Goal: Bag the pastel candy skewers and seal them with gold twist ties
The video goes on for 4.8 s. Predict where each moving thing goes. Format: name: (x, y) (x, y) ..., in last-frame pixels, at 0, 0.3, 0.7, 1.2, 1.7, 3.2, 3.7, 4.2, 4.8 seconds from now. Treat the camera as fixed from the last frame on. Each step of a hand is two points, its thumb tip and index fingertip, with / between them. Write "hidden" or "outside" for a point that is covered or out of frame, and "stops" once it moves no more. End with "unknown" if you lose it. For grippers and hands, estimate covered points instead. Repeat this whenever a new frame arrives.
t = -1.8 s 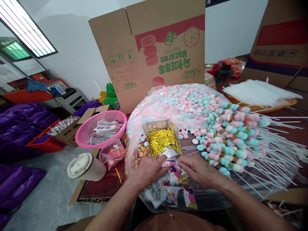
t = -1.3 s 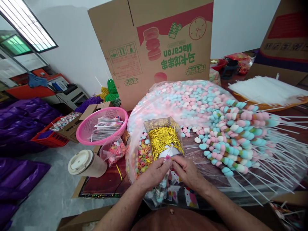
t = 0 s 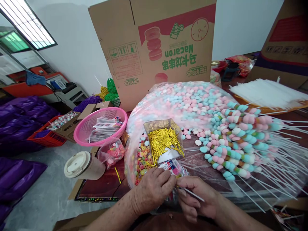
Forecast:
bagged pastel candy skewer: (166, 183) (151, 175) (156, 179) (159, 185) (158, 198) (161, 152) (199, 164) hidden hidden
gold twist tie: hidden (170, 146) (161, 158) (158, 166) (162, 175) hidden hidden hidden hidden
left hand: (170, 182)/(175, 179) (156, 161)/(156, 162) (160, 161)/(159, 163) (159, 167)/(162, 173) (163, 181)/(166, 168) (159, 166)/(166, 160) (186, 184)/(182, 189) (181, 187)/(178, 187) (184, 177)/(179, 178)
right hand: (177, 178)/(184, 193) (175, 147)/(175, 152) (167, 158)/(167, 163) (159, 167)/(163, 172) (161, 179)/(163, 189) (156, 177)/(161, 185) (199, 168)/(200, 165) (242, 197)/(238, 185) (187, 173)/(188, 176)

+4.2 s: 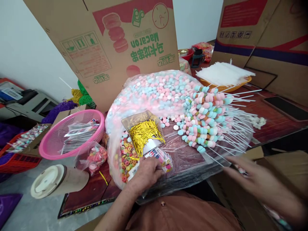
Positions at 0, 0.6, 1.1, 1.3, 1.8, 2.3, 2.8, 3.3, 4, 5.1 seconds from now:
pastel candy skewer: hidden hidden hidden hidden (185, 146) (163, 144) (143, 148) (142, 149) (145, 166) (138, 193)
clear printed candy bag: (156, 164) (156, 161) (158, 158) (152, 156) (151, 156) (149, 137) (141, 147) (141, 148) (145, 166) (138, 193)
left hand: (163, 172)/(161, 173) (161, 163)/(158, 165) (156, 155)/(157, 162) (147, 155)/(151, 157) (146, 157)/(149, 156) (136, 140)/(131, 133) (148, 142)/(154, 152) (153, 144)/(160, 151) (153, 167)/(156, 165) (154, 180)/(155, 184)
right hand: (207, 165)/(204, 157) (163, 159)/(164, 161) (207, 134)/(204, 138) (222, 135)/(217, 133) (209, 147)/(199, 145) (180, 157)/(175, 159) (163, 166)/(162, 173) (161, 161)/(158, 167) (162, 159)/(165, 164) (156, 177)/(152, 176)

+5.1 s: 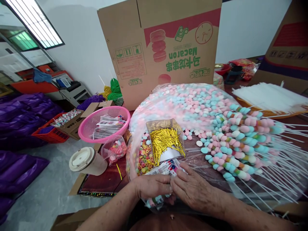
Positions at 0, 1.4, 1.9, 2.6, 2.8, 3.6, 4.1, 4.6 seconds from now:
pastel candy skewer: (158, 198) (154, 177) (154, 191) (149, 204) (161, 148) hidden hidden hidden
clear printed candy bag: (158, 198) (154, 177) (154, 191) (149, 204) (161, 148) hidden hidden hidden
clear printed candy bag: hidden hidden hidden hidden hidden (176, 170) (174, 168) (174, 163)
gold twist tie: hidden (154, 161) (158, 172) hidden hidden hidden hidden hidden
left hand: (178, 191)/(178, 195) (157, 162)/(158, 162) (159, 174)/(162, 176) (120, 153)/(148, 156) (145, 167)/(159, 178) (179, 173)/(175, 163) (177, 170)/(175, 169) (176, 159)/(175, 163)
right hand: (177, 188)/(172, 185) (157, 162)/(162, 168) (158, 175)/(160, 183) (159, 168)/(165, 179) unknown

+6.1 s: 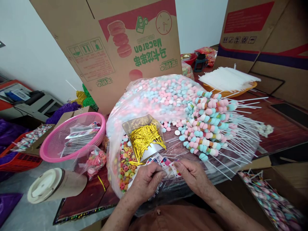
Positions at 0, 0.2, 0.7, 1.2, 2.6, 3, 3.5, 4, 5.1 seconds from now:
pastel candy skewer: hidden hidden (202, 150) (181, 166) (147, 164) (147, 172) (136, 192) hidden (129, 184)
clear printed candy bag: (164, 171) (158, 169) (156, 168) (157, 168) (147, 164) (147, 172) (136, 192) hidden (129, 184)
left hand: (163, 173)/(162, 177) (155, 169)/(158, 173) (150, 166)/(155, 167) (154, 166)/(156, 169) (151, 173)/(150, 163) (156, 169)/(153, 169) (155, 174)/(153, 182) (154, 192)/(154, 192) (130, 167)/(130, 165)
right hand: (180, 161)/(187, 175) (215, 155)/(216, 158) (222, 157)/(213, 153) (206, 167)/(193, 163) (171, 168)/(174, 178) (165, 159)/(165, 161) (156, 159)/(152, 160) (160, 191)/(163, 197) (151, 142)/(150, 144)

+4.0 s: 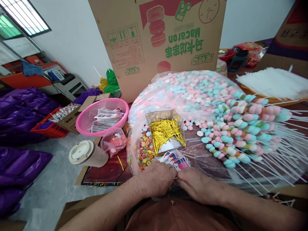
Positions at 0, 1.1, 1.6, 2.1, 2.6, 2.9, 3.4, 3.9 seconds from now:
pastel candy skewer: hidden (150, 168) (153, 171) (158, 172) (155, 189) (161, 179) (159, 156) (161, 180)
clear printed candy bag: hidden (150, 168) (153, 171) (158, 172) (155, 189) (161, 179) (159, 156) (161, 180)
gold twist tie: hidden (171, 132) (167, 144) (156, 155) (161, 168) (162, 158) hidden hidden
left hand: (173, 181)/(172, 181) (153, 153)/(151, 151) (156, 154)/(155, 153) (160, 159)/(161, 162) (159, 170)/(161, 163) (160, 157)/(157, 152) (136, 147)/(158, 147) (139, 149)/(155, 151)
right hand: (180, 182)/(182, 188) (173, 135)/(171, 137) (169, 148)/(172, 151) (159, 157)/(166, 166) (158, 173)/(160, 181) (163, 161)/(165, 169) (168, 167)/(168, 175) (164, 158)/(169, 166)

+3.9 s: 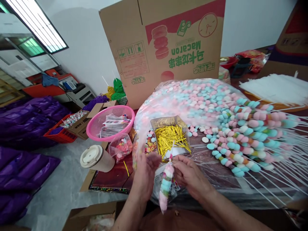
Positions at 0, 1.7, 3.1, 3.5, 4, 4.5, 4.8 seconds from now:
pastel candy skewer: hidden hidden hidden (218, 166) (213, 172) (217, 174) (215, 179)
clear printed candy bag: hidden (176, 169) (182, 162) (182, 162) (182, 161) (186, 164) (186, 162)
left hand: (145, 153)/(160, 156) (177, 163)/(176, 171) (181, 161)/(178, 172) (183, 166)/(181, 173) (183, 162)/(177, 168) (185, 167)/(178, 174) (183, 161)/(180, 172)
right hand: (169, 162)/(175, 170) (243, 186)/(239, 182) (271, 173)/(265, 175) (263, 181)/(242, 171) (256, 189)/(238, 183) (263, 192)/(243, 181) (255, 196)/(236, 185)

